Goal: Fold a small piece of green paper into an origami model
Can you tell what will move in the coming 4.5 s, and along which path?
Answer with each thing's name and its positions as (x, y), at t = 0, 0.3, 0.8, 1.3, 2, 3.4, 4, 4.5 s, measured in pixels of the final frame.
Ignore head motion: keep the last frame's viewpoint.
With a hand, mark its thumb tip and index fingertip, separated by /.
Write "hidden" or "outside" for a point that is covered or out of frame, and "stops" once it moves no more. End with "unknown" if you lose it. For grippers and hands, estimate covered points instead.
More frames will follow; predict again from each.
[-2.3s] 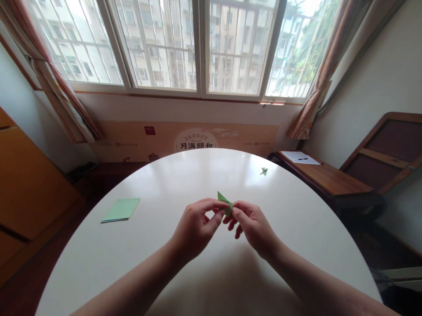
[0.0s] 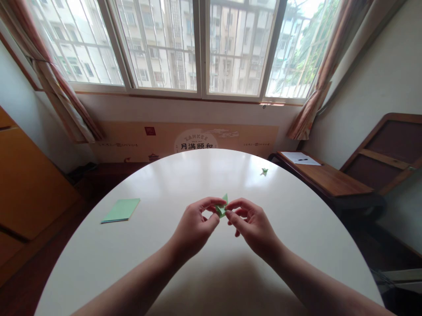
left hand: (219, 215)/(226, 205) (223, 211)/(225, 205) (220, 209)/(224, 204) (225, 210)/(224, 207) (225, 208)/(225, 206) (227, 212)/(225, 208) (227, 212)/(221, 211) (226, 211)/(219, 211)

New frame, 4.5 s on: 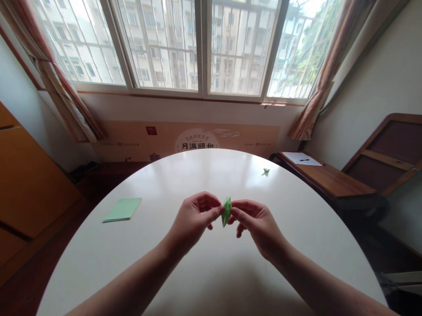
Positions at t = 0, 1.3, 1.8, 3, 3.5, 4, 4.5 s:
left hand: (228, 211)/(221, 210) (226, 212)/(229, 203) (224, 210)/(226, 208) (225, 207)/(224, 208) (221, 203)/(222, 206) (224, 203)/(223, 209) (217, 196)/(217, 203)
right hand: (230, 210)/(226, 208) (225, 216)/(224, 209) (223, 217)/(226, 210) (223, 220)/(229, 214) stops

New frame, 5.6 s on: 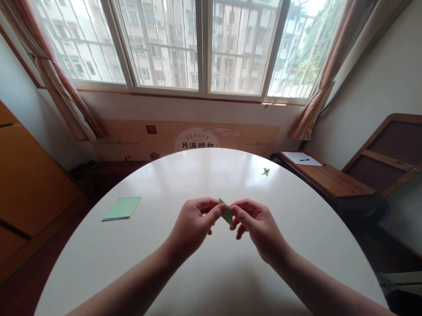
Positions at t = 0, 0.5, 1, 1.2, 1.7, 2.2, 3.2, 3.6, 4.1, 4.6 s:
left hand: (227, 206)/(228, 216) (226, 207)/(228, 221) (224, 209)/(230, 202) (223, 210)/(230, 204) (225, 210)/(231, 203) (226, 210)/(231, 205) (228, 209)/(229, 209) (227, 209)/(229, 211) (227, 209)/(228, 214) (228, 210)/(231, 216)
right hand: (231, 208)/(228, 213) (227, 212)/(225, 215) (232, 210)/(232, 209) (233, 211)/(234, 208) (232, 212)/(232, 208) (232, 210)/(234, 204) (228, 212)/(227, 212) stops

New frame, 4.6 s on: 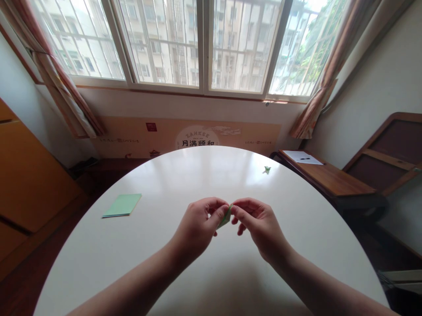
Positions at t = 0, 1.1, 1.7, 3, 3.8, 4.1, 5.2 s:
left hand: (229, 208)/(232, 213) (230, 211)/(229, 225) (230, 208)/(229, 214) (226, 202)/(230, 209) (230, 205)/(231, 213) (229, 203)/(226, 214) (221, 200)/(220, 212)
right hand: (231, 209)/(230, 210) (236, 200)/(231, 207) (226, 210)/(224, 217) (226, 211)/(222, 214) (229, 210)/(232, 221) (229, 208)/(229, 217) (230, 209)/(230, 217)

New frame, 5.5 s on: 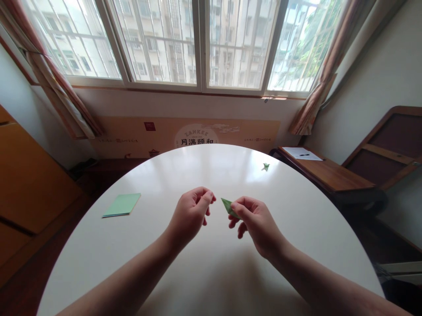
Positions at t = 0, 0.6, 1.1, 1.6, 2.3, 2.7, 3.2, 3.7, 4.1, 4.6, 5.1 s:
folded green paper model: (229, 207) (231, 210) (231, 209) (230, 209) (228, 211) (231, 212) (227, 212) (229, 212) (227, 219) (229, 218) (226, 221)
left hand: (213, 193)/(215, 204) (225, 202)/(227, 202) (223, 200)/(226, 201) (225, 204)/(226, 203) (224, 202)/(226, 204) (225, 205)/(227, 206) (223, 205)/(226, 206) (221, 199)/(222, 205) (224, 207)/(220, 220) (218, 197)/(215, 209) (220, 214)/(221, 222)
right hand: (230, 204)/(231, 214) (230, 203)/(229, 215) (232, 200)/(228, 212) (229, 201)/(226, 212) (226, 205)/(224, 213) (229, 203)/(226, 214) (224, 208)/(223, 215) (227, 207)/(227, 216) (222, 212)/(225, 223) (225, 212)/(230, 223) (222, 216)/(227, 226)

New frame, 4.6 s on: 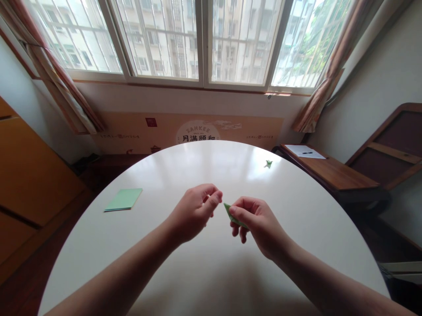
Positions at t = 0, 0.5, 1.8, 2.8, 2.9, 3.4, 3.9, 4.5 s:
folded green paper model: (231, 214) (229, 217) (232, 200) (233, 210) (234, 211) (233, 210) (228, 206) (227, 210)
left hand: (220, 193)/(218, 205) (223, 210)/(223, 218) (231, 201)/(230, 208) (233, 206)/(227, 207) (233, 205)/(227, 207) (230, 200)/(230, 204) (225, 195)/(224, 200) (223, 197)/(224, 202)
right hand: (228, 208)/(232, 219) (225, 212)/(230, 222) (231, 202)/(235, 199) (233, 207)/(231, 204) (233, 208)/(230, 204) (231, 204)/(229, 203) (234, 198)/(229, 203) (228, 204)/(228, 211)

